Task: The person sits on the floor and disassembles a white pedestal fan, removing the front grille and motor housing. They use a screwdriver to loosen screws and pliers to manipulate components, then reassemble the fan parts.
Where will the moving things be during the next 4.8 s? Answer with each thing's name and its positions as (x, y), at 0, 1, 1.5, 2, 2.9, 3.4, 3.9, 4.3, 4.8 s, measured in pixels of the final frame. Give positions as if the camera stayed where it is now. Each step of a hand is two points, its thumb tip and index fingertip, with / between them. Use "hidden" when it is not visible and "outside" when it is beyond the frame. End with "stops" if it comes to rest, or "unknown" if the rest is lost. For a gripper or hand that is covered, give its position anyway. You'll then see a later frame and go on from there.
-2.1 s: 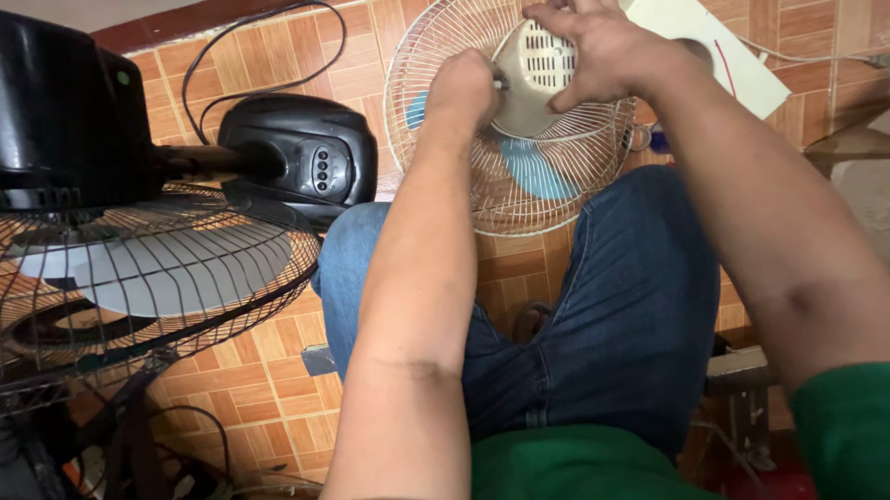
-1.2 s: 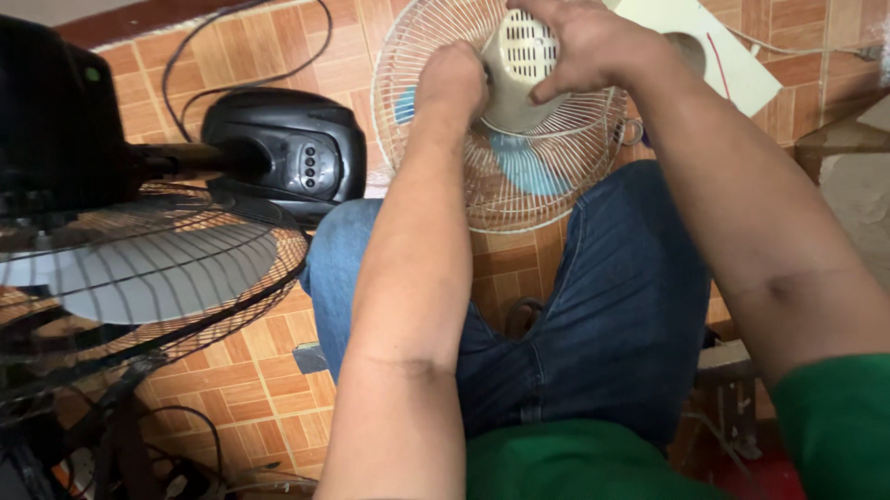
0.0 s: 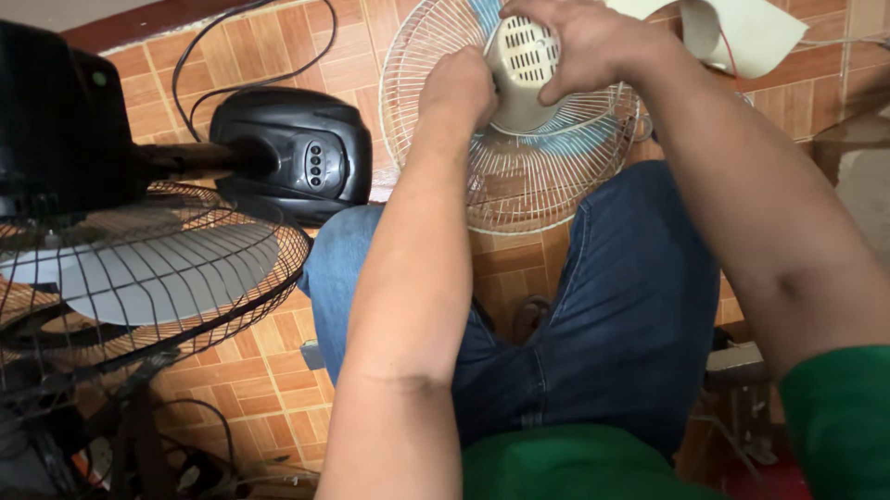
left hand: (482, 90)/(477, 69) (487, 93)/(488, 85) (478, 100)/(478, 90) (485, 101)/(482, 73) (484, 100)/(476, 93) (483, 73)/(486, 95) (487, 77)/(484, 95) (482, 91)/(482, 99) (492, 83)/(499, 98)
right hand: (549, 102)/(508, 12) (542, 122)/(499, 10) (538, 124)/outside (537, 128)/outside stops

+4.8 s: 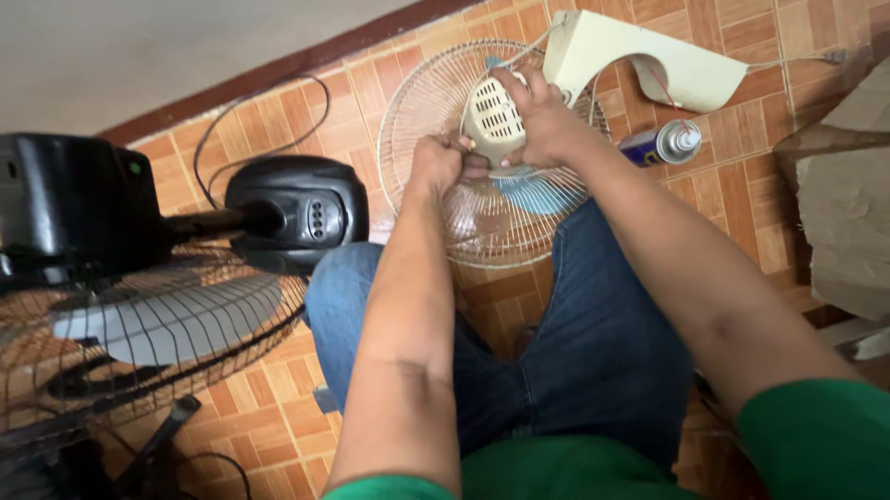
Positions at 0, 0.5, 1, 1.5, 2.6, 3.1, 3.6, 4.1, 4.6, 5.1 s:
white fan with blue blades: (494, 150) (492, 150) (505, 157) (531, 160) (531, 160) (531, 160) (531, 160) (531, 160) (531, 160) (495, 156)
cream vented motor cover: (498, 119) (497, 121) (527, 128) (557, 132) (557, 132) (557, 132) (557, 132) (557, 132) (557, 132) (496, 123)
blue WD-40 spray can: (663, 144) (663, 144) (663, 144) (663, 144) (663, 144) (683, 159) (704, 173) (684, 167) (642, 137) (642, 137)
red-handled screwdriver: hidden hidden (628, 194) (643, 219) (685, 215) (656, 188) stops
yellow and black pliers: hidden hidden (704, 253) (704, 253) (704, 253) (704, 253) (704, 253) (704, 253) (704, 253) (678, 258)
left hand: (467, 134)/(475, 146) (467, 141)/(469, 150) (490, 119)/(470, 89) (612, 210)/(614, 208) (605, 232)/(603, 227) (566, 241)/(586, 205) (572, 255)/(585, 220) (578, 250)/(583, 216) (488, 132)/(428, 48) (487, 124)/(431, 58)
right hand: (508, 169)/(495, 71) (505, 170)/(494, 67) (696, 87)/(690, 94) (634, 230)/(634, 212) (685, 244)/(706, 227) unknown

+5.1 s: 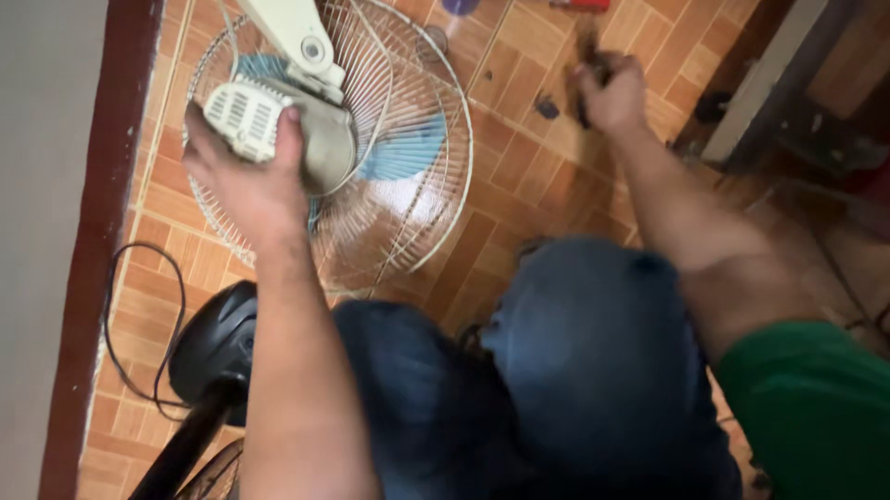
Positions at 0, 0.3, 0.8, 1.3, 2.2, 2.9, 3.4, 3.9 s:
white fan with blue blades: (328, 146) (311, 154) (304, 146) (308, 153) (294, 168) (310, 166) (322, 155) (322, 163)
cream vented motor cover: (275, 129) (260, 147) (253, 140) (255, 138) (249, 144) (241, 147) (223, 173) (248, 175)
blue WD-40 spray can: (460, 4) (460, 4) (460, 4) (460, 4) outside outside stops
yellow and black pliers: (590, 72) (587, 109) (601, 134) stops
small dark gray fan part: (547, 107) (547, 107) (518, 107) (534, 112) (552, 119) stops
left hand: (296, 121)/(185, 111) (288, 129)/(180, 127) (278, 127)/(166, 118) (304, 138)/(175, 132) (305, 142)/(181, 133) (301, 147)/(186, 151) (218, 184)/(142, 200) (267, 181)/(164, 197)
right hand: (576, 77)/(598, 67) (576, 119)/(596, 96) (519, 120)/(520, 95) (511, 101)/(525, 86) unknown

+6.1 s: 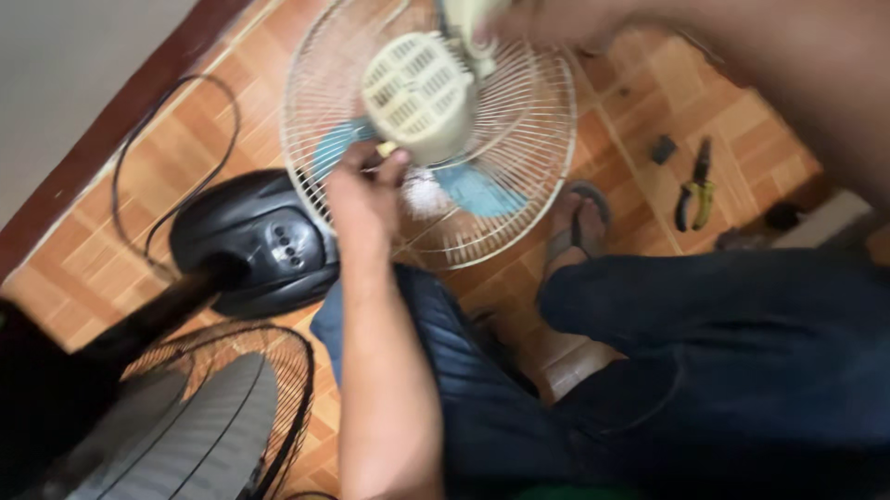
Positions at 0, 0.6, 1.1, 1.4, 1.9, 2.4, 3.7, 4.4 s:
white fan with blue blades: (431, 122) (414, 133) (408, 145) (407, 143) (400, 125) (409, 114) (391, 124) (401, 118)
cream vented motor cover: (420, 94) (409, 98) (412, 109) (410, 114) (402, 77) (409, 51) outside outside
left hand: (401, 155)/(383, 148) (366, 142)/(373, 131) (382, 143)/(377, 142) (396, 147)/(388, 138) (451, 178)/(359, 109) (451, 160)/(356, 103) (391, 73)/(377, 57) (384, 62)/(395, 55)
right hand: (509, 126)/outside (427, 151)/(359, 35) (429, 154)/(356, 56) (444, 163)/(369, 81) (423, 145)/(353, 5) (398, 68)/outside outside (543, 21)/outside

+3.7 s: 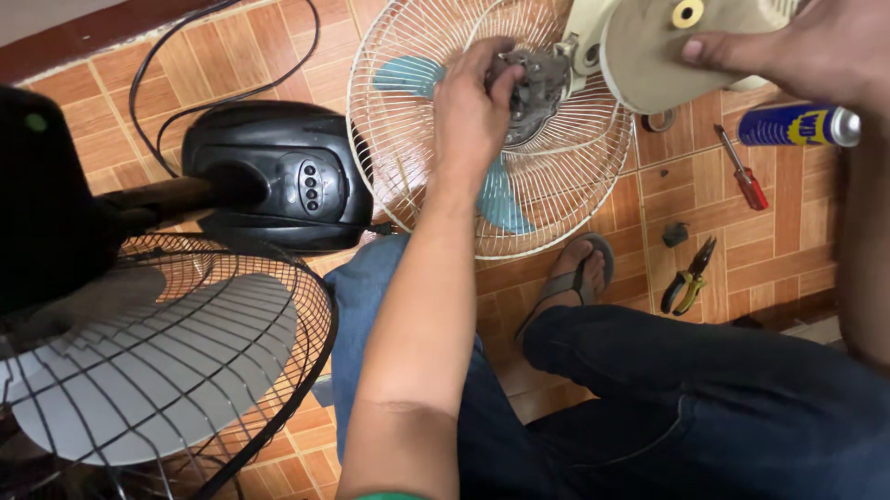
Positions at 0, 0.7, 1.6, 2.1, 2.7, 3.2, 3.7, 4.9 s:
white fan with blue blades: (494, 114) (494, 114) (517, 115) (520, 108) (524, 110) (518, 112) (517, 110) (511, 111)
cream vented motor cover: (684, 44) (678, 58) (645, 52) (652, 43) (632, 53) (623, 52) (621, 46) (626, 39)
left hand: (516, 69)/(510, 50) (504, 58)/(512, 56) (517, 84)/(528, 70) (521, 72)/(526, 59) (531, 71)/(529, 61) (532, 74)/(528, 65) (520, 84)/(527, 51) (522, 62)/(525, 49)
right hand: (690, 52)/(723, 28) (678, 74)/(712, 23) (634, 91)/(692, 44) (626, 96)/outside (613, 97)/(665, 9) (605, 98)/(659, 21) (604, 88)/(660, 23) (626, 71)/(679, 36)

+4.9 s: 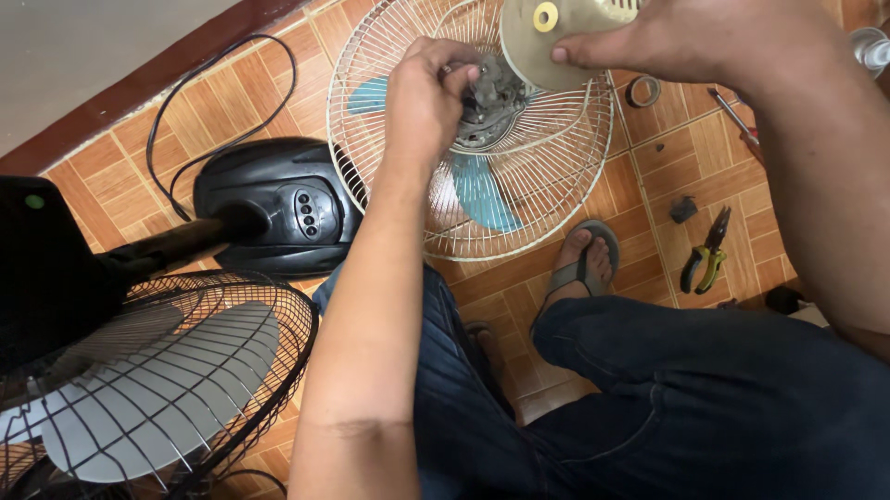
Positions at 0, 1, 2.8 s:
right hand: (566, 64)/(621, 18) (567, 64)/(632, 33) unknown

